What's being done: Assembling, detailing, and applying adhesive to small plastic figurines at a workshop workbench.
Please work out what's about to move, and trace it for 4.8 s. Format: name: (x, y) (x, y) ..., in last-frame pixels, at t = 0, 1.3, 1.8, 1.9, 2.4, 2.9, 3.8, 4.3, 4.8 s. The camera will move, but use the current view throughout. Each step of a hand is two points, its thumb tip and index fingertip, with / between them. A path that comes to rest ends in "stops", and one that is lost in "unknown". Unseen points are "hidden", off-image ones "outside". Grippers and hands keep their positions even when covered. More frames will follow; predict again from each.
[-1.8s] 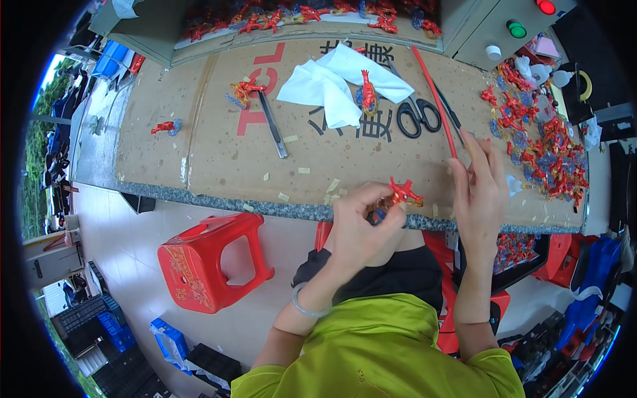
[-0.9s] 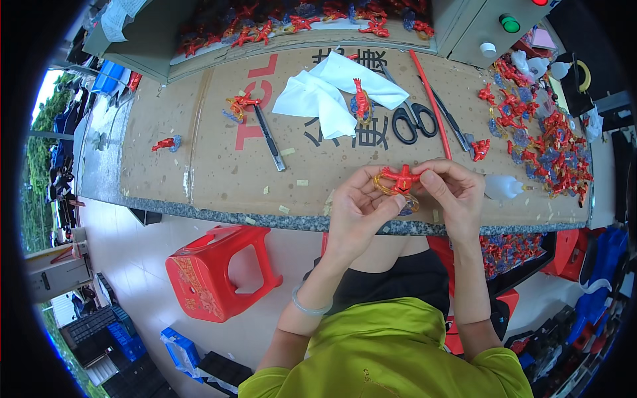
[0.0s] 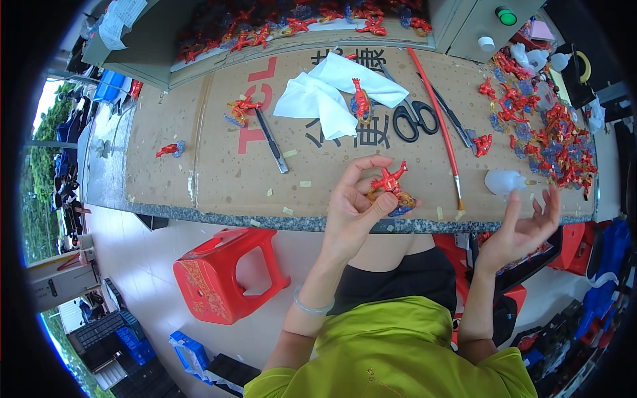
red figurine with amber trim and blue base: (391, 189) (398, 189) (397, 189) (398, 189) (396, 186) (401, 196) (403, 209) stops
translucent white glue bottle with yellow tip: (506, 182) (464, 219) (459, 222) (459, 223) (502, 195) (511, 176) stops
left hand: (397, 193)/(389, 163) (408, 202)/(394, 181) (409, 202)/(394, 181) (409, 201)/(395, 180) (394, 189)/(391, 177) (392, 193)/(391, 187) (399, 202)/(398, 200) stops
right hand: (514, 191)/(550, 182) (445, 225)/(466, 205) (439, 228)/(463, 205) (437, 228)/(462, 206) (493, 207)/(503, 177) (529, 199)/(558, 189) (420, 205)/(424, 198) stops

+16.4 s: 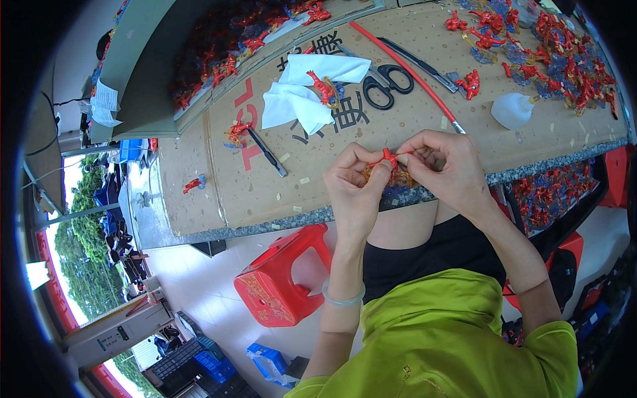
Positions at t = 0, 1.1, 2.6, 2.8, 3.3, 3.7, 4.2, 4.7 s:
red figurine with amber trim and blue base: (391, 167) (385, 187) (399, 214) (400, 212) (384, 204) (387, 204) (398, 211) (396, 177)
left hand: (385, 163)/(382, 161) (380, 187)/(371, 184) (377, 203)/(405, 188) (366, 198)/(399, 181) (394, 203)/(378, 180) (395, 208)/(394, 199) (410, 216)/(404, 211) (404, 185)/(402, 180)
right hand: (408, 160)/(407, 156) (407, 183)/(407, 175) (410, 184)/(407, 182) (412, 182)/(412, 182) (410, 179)/(410, 191) (418, 200)/(417, 188) (432, 211)/(429, 205) (429, 179)/(426, 177)

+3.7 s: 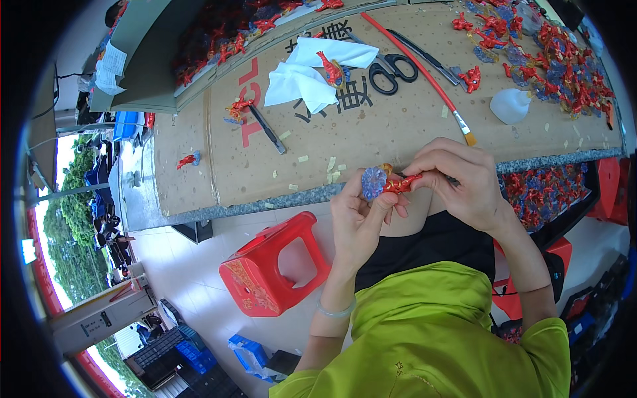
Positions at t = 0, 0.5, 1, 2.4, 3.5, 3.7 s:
red figurine with amber trim and blue base: (387, 183) (397, 192) (397, 159) (391, 163) stops
left hand: (395, 187)/(394, 179) (408, 197)/(402, 193) (404, 168)/(402, 164) (397, 169)/(396, 162) (395, 169)/(393, 168) (395, 169)/(392, 168)
right hand: (417, 181)/(418, 168) (430, 194)/(429, 186) (429, 164)/(426, 160) (421, 167)/(424, 163) (419, 164)/(425, 161) unknown

